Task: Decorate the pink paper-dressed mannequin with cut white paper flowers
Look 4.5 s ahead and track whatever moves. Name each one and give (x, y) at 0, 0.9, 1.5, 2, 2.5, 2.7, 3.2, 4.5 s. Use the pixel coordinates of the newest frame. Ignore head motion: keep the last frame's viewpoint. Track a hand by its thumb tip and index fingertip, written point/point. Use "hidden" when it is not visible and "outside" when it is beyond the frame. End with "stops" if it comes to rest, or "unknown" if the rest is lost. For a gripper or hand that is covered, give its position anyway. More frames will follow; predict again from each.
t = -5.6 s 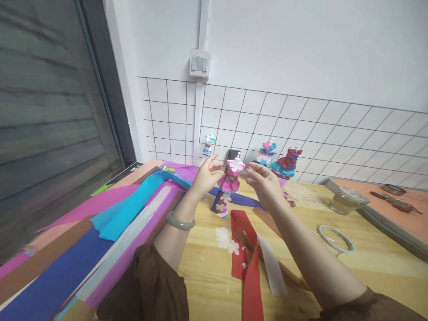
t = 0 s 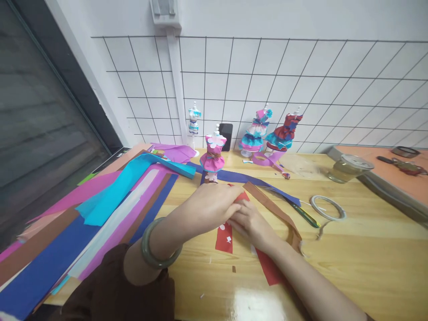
white paper flower: (224, 217) (230, 209) (234, 211) (232, 213) (226, 220) (225, 225) (226, 224) (226, 220)
left hand: (239, 202)/(234, 205) (233, 215)/(242, 208) (237, 208)/(245, 204) (235, 211)/(247, 202) (217, 181)/(226, 176) (210, 166)/(215, 163) (206, 153)/(206, 167) (200, 147)/(201, 150)
right hand: (229, 221)/(225, 220) (236, 210)/(233, 214) (239, 211)/(233, 209) (234, 213)/(233, 211) (229, 217)/(226, 223) (228, 221)/(225, 228) (228, 221)/(226, 227) (234, 214)/(227, 214)

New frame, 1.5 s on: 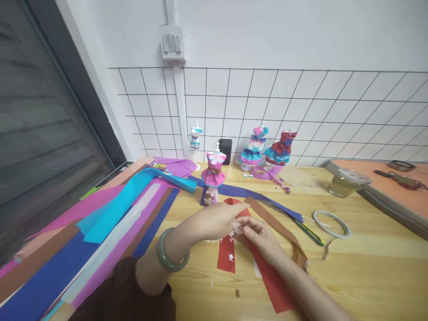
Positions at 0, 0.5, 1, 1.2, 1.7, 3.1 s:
white paper flower: (236, 227) (234, 229) (228, 237) (227, 242) (228, 241) (228, 237)
left hand: (239, 224)/(247, 220) (237, 227)/(248, 217) (219, 197)/(227, 192) (211, 182)/(216, 179) (208, 171)/(208, 183) (202, 164)/(203, 167)
right hand: (241, 227)/(235, 225) (236, 230)/(234, 227) (231, 233)/(228, 240) (230, 238)/(227, 245) (230, 238)/(228, 245) (236, 230)/(228, 231)

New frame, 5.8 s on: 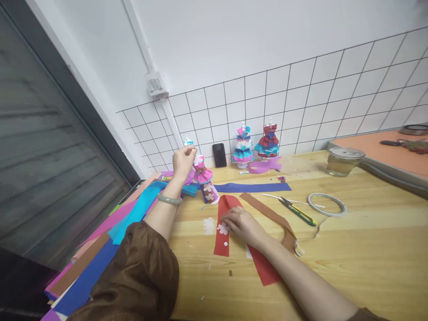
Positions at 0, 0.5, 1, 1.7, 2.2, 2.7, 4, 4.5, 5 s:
white paper flower: (223, 228) (223, 229) (223, 228) (222, 229) (238, 265) (238, 266) (233, 261) (231, 260) (224, 258)
left hand: (196, 150)/(196, 149) (202, 153)/(200, 148) (187, 185)/(187, 182) (197, 214)/(196, 217) (187, 245)/(189, 245) (193, 253)/(195, 257) outside unknown
right hand: (226, 220)/(222, 223) (226, 219)/(224, 226) (226, 219)/(222, 222) (226, 220)/(223, 223) (224, 223)/(221, 225) (239, 266)/(240, 263) (237, 266)/(238, 262) (235, 265)/(234, 260) (228, 262)/(228, 261)

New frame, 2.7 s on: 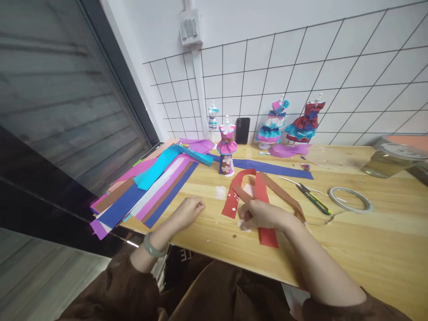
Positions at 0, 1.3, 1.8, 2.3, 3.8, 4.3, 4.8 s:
white paper flower: (243, 226) (239, 222) (237, 221) (233, 217) (231, 211) (239, 187) (239, 187)
left hand: (204, 207)/(206, 211) (139, 260)/(132, 257) unknown
right hand: (245, 226)/(246, 224) (242, 225)/(244, 223) (240, 224)/(240, 221) (236, 220)/(236, 220) (232, 211)/(233, 213) (237, 184)/(239, 186) (237, 186)/(239, 179)

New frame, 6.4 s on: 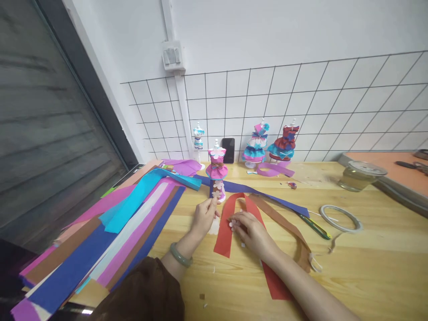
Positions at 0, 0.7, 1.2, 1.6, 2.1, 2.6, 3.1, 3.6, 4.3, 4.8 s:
black and green thread snips: (314, 226) (314, 226) (314, 226) (314, 226) (314, 226) (314, 226) (314, 226) (314, 226) (316, 231) (325, 244)
roll of thin white tape: (340, 218) (340, 218) (340, 218) (340, 218) (340, 218) (340, 218) (344, 216) (336, 218) (325, 217) (326, 219)
left hand: (216, 199)/(222, 205) (217, 200)/(219, 204) (221, 204)/(221, 216) (223, 206)/(223, 220) (222, 204)/(225, 219) (228, 207)/(229, 222) (239, 210)/(237, 224) (299, 249)/(299, 246) (299, 253)/(296, 245) (298, 254)/(291, 248)
right hand: (236, 225)/(228, 221) (247, 208)/(245, 205) (251, 206)/(265, 224) (250, 211)/(266, 226) (279, 197)/(291, 215) (323, 256)/(331, 268) (324, 255)/(321, 260) (311, 254)/(305, 242) (321, 241)/(311, 234) (334, 253)/(324, 243)

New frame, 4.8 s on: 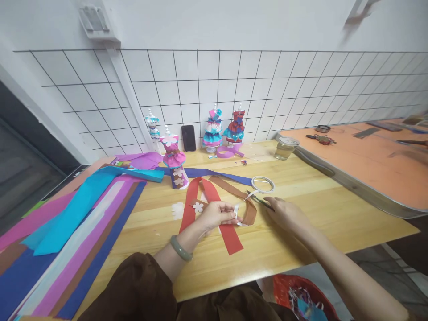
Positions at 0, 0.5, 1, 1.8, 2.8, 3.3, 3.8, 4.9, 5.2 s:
black and green thread snips: (265, 203) (275, 220) (256, 219) (254, 217) (251, 218) (249, 218) (248, 219) (248, 221) (250, 226)
left hand: (241, 216)/(239, 212) (239, 213)/(237, 214) (237, 210)/(235, 209) (238, 211)/(237, 210) (241, 220)/(243, 213) (242, 223)/(244, 214) (241, 223)/(245, 215) (237, 214)/(234, 196) (239, 217)/(236, 198)
right hand: (268, 208)/(263, 202) (277, 227)/(276, 233) (261, 224)/(262, 234) (255, 223)/(250, 224) (250, 221)/(248, 226) (247, 221)/(245, 227) (248, 220)/(246, 227) (255, 230)/(250, 218) (262, 234)/(246, 224)

